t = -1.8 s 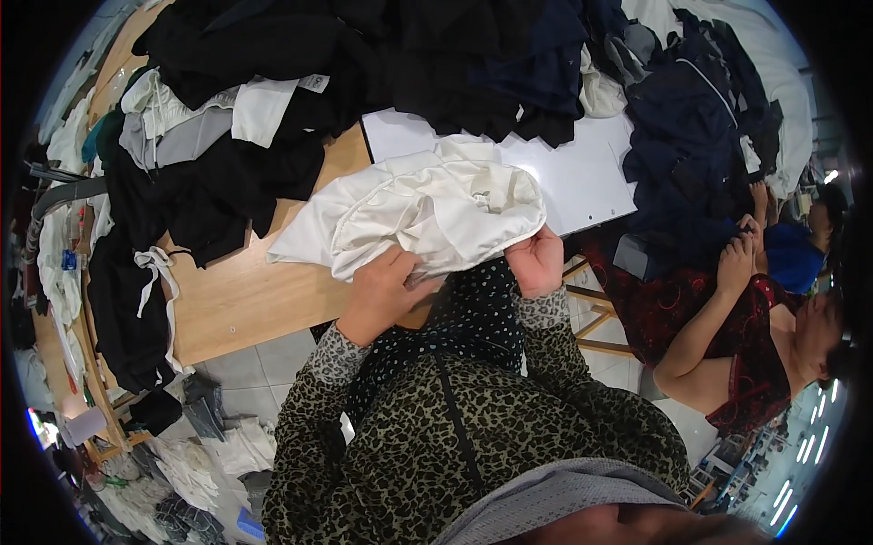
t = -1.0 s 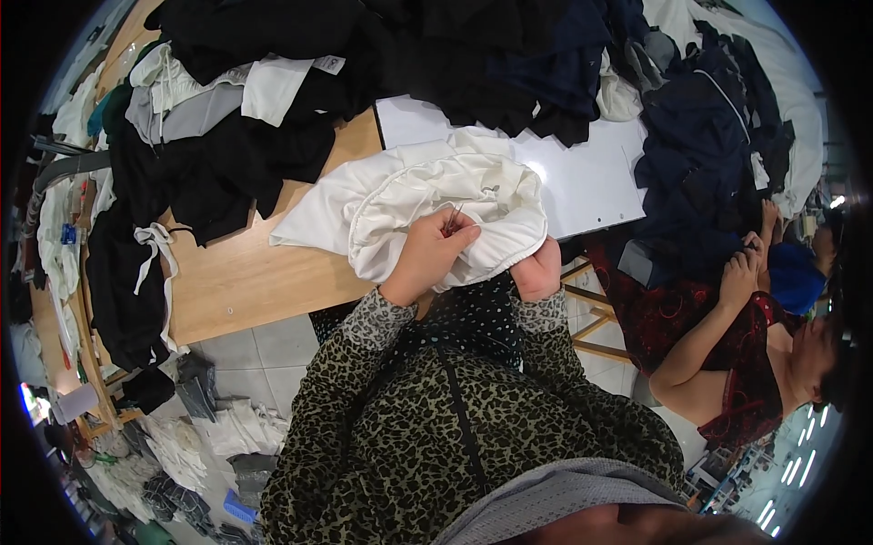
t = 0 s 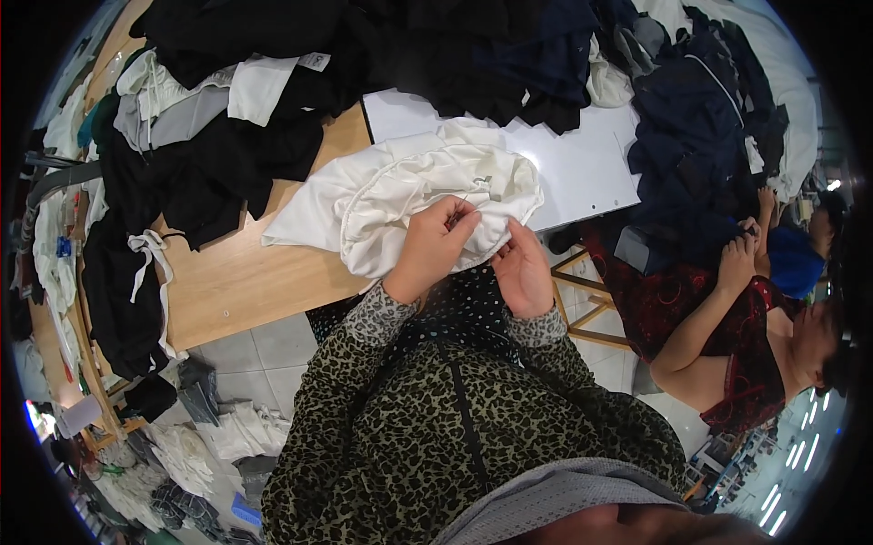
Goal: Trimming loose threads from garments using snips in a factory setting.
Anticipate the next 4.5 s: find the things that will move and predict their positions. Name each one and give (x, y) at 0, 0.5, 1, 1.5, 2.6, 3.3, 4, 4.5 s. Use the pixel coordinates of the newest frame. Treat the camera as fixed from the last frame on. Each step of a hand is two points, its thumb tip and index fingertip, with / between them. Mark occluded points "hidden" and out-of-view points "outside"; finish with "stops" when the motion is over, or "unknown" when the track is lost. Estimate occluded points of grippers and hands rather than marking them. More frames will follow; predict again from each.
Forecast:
red thread snips: (454, 217) (444, 212) (440, 240) (438, 221) hidden (424, 215) (426, 214) hidden
left hand: (476, 215)/(472, 217) (461, 217)/(457, 216) (462, 234)/(460, 230) (460, 224)/(462, 232) (411, 287)/(410, 260) (453, 215)/(452, 219) (450, 215)/(451, 221) (464, 284)/(460, 282)
right hand: (515, 222)/(506, 210) (488, 215)/(491, 198) (483, 219)/(493, 194) (490, 221)/(501, 200) (502, 217)/(499, 200) (506, 212)/(493, 204) (485, 226)/(491, 202) (534, 200)/(513, 194)

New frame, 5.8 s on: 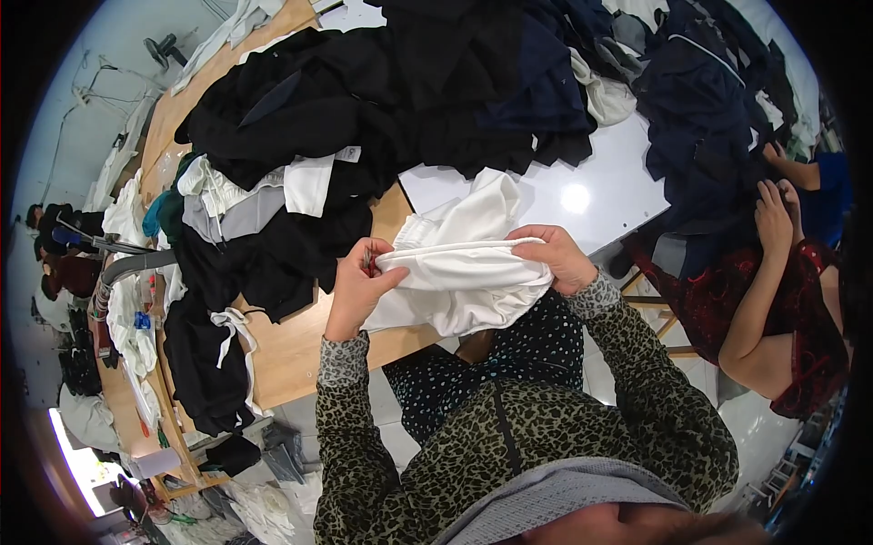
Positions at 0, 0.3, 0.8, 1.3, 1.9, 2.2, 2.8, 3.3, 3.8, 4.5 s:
white pants: (461, 266) (461, 266) (481, 274) (484, 267) (490, 266) (488, 271) (489, 271) (476, 268) (480, 263) (479, 271)
red thread snips: (371, 262) (381, 266) (462, 259) (460, 224) hidden hidden hidden (411, 278) (408, 274) (404, 268)
left hand: (407, 268)/(393, 253) (416, 269)/(403, 252) (483, 267)/(478, 235) (478, 226)/(467, 211) (439, 264)/(420, 256) (434, 271)/(416, 259) (436, 271)/(419, 259) (431, 262)/(423, 249) (453, 296)/(454, 287) (429, 266)/(438, 256)
right hand: (515, 247)/(505, 240) (517, 249)/(506, 239) (495, 265)/(485, 246) (567, 266)/(551, 257) (567, 236)/(562, 232) (567, 237)/(556, 231) (564, 244)/(554, 232) (534, 230)/(513, 215) (576, 213)/(560, 207) (539, 223)/(533, 206)

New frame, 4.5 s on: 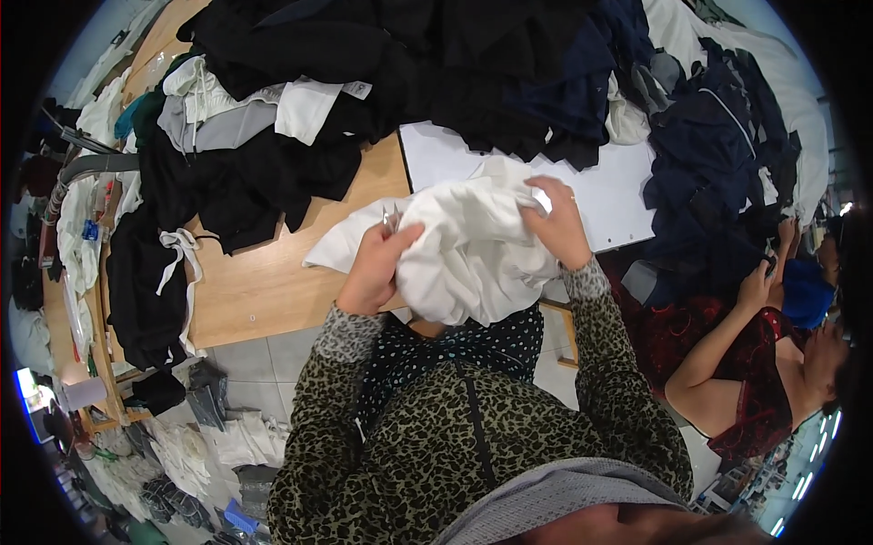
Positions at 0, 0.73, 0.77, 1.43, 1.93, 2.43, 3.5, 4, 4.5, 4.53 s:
white pants: (467, 245) (463, 231) (463, 229) (438, 252) (446, 278) (446, 284) (590, 228) outside (556, 12) (556, 12)
black garment: (293, 38) (293, 38) (293, 38) (293, 38) (293, 38) (293, 38) (293, 38) (293, 38) (288, 15) (291, 12)
red thread snips: (390, 222) (375, 217) (375, 217) (375, 262) (377, 305) hidden hidden hidden hidden hidden
left hand: (420, 227)/(429, 219) (361, 177)/(371, 179) (361, 177)/(370, 179) (366, 273)/(367, 256) (401, 339)/(415, 297) (259, 236)/(240, 219) (591, 132)/(588, 120) (283, 62)/(262, 32) (235, 48)/(230, 45) (241, 50)/(235, 45)
right hand: (536, 214)/(535, 196) (471, 243)/(457, 246) (470, 244)/(456, 248) (496, 286)/(497, 276) (469, 298)/(468, 291) (568, 277)/(571, 249) (572, 17)/outside outside (442, 35)/outside (425, 62)/outside

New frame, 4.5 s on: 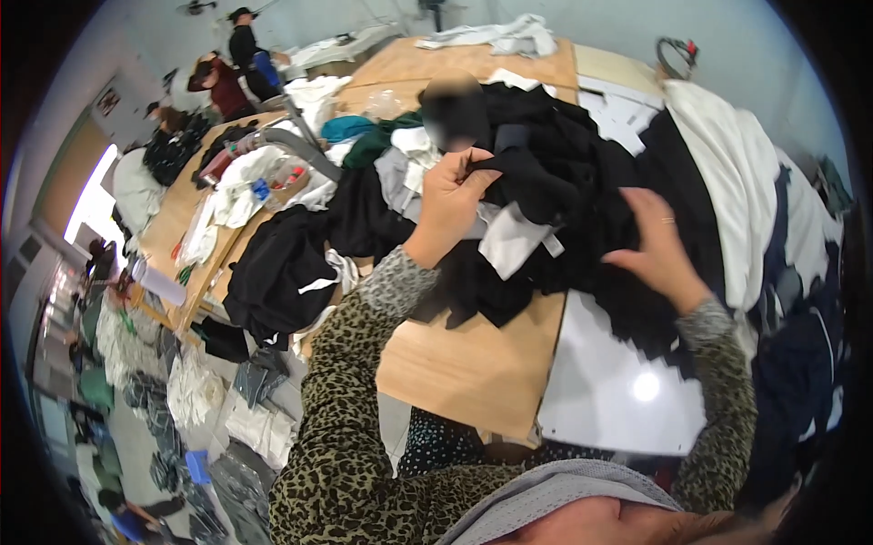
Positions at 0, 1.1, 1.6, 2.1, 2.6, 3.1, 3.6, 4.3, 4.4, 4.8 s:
black garment: (546, 170) (472, 395) (534, 375) (537, 369) (575, 349) (582, 356) (592, 357) (592, 368) stops
red thread snips: hidden hidden (412, 365) (410, 329) (447, 314) (461, 362) hidden hidden hidden hidden
left hand: (497, 176)/(494, 169) (254, 318)/(257, 311) (426, 357)/(422, 346) (430, 333)/(426, 330) (470, 318)/(469, 302) (479, 373)/(478, 353) (518, 374)/(519, 368) (526, 411)/(536, 403) (522, 415)/(531, 410) (522, 424)/(526, 418)
right hand: (615, 254)/(632, 187) (616, 349)/(616, 333) (566, 429)/(575, 420) (520, 403)/(536, 391) (699, 295)/(711, 278) (551, 427)/(556, 416) (526, 418)/(545, 400) (597, 426)/(597, 419) (597, 428)/(596, 421) (620, 428)/(620, 420)

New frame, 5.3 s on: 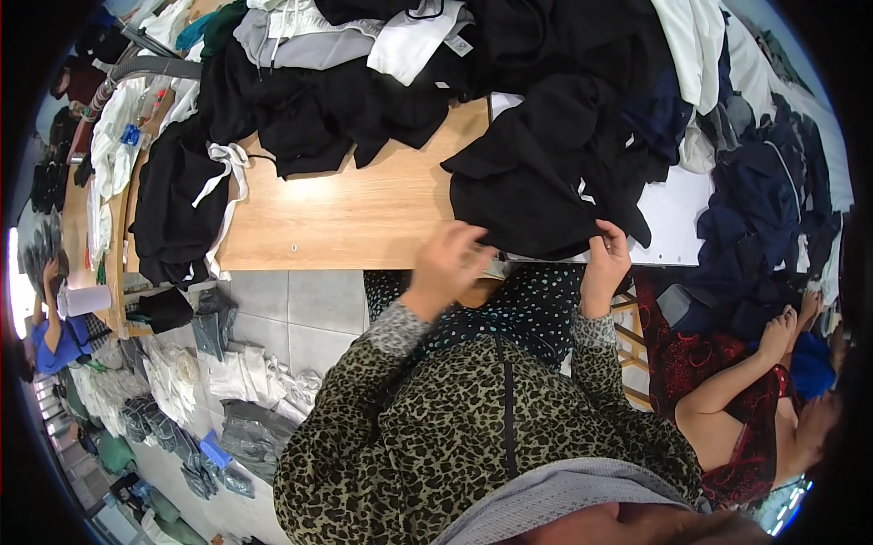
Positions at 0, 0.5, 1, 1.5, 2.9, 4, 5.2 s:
black garment: (546, 174) (555, 162) (555, 167) (526, 175) (577, 172) (562, 176) (564, 174)
left hand: (488, 250)/(478, 225) (477, 225)/(487, 214) (455, 222)/(459, 215) (396, 186)/(399, 189) (513, 236)/(527, 223) (479, 251)/(495, 236) (545, 221)/(543, 226)
right hand: (594, 236)/(596, 224) (613, 232)/(615, 220) (620, 228)/(621, 215) (643, 222)/(635, 230) (595, 223)/(579, 218) (588, 223)/(552, 215) (571, 236)/(575, 213)

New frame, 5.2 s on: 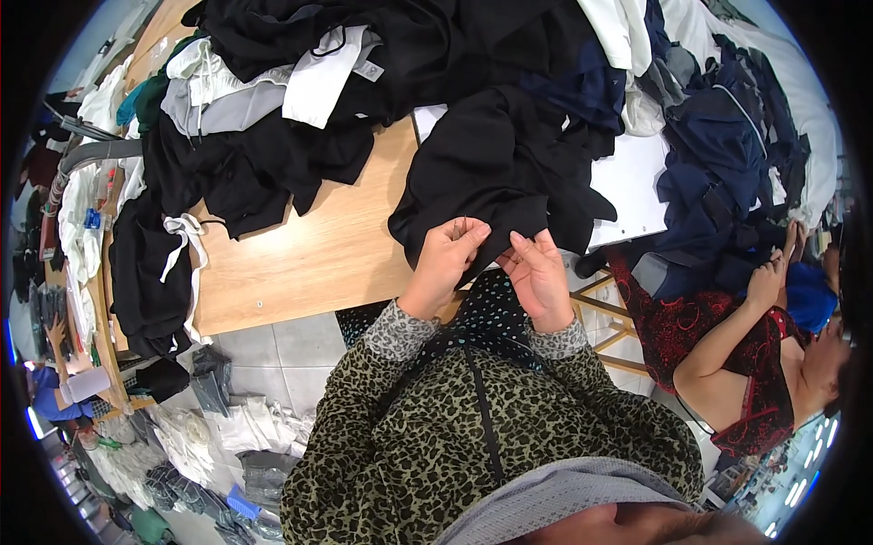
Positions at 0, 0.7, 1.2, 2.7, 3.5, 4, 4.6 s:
red thread snips: hidden hidden hidden (486, 251) (493, 262) (458, 244) (473, 249)
left hand: (487, 227)/(487, 232) (488, 248)/(488, 242) (481, 240)/(482, 241) (492, 266)/(490, 230) (486, 254)/(488, 241) (481, 248)/(480, 247) (484, 265)/(476, 226)
right hand: (517, 236)/(518, 211) (508, 245)/(526, 203) (508, 246)/(517, 207) (524, 241)/(523, 214) (507, 251)/(532, 206) (506, 250)/(521, 208) (516, 239)/(513, 215)

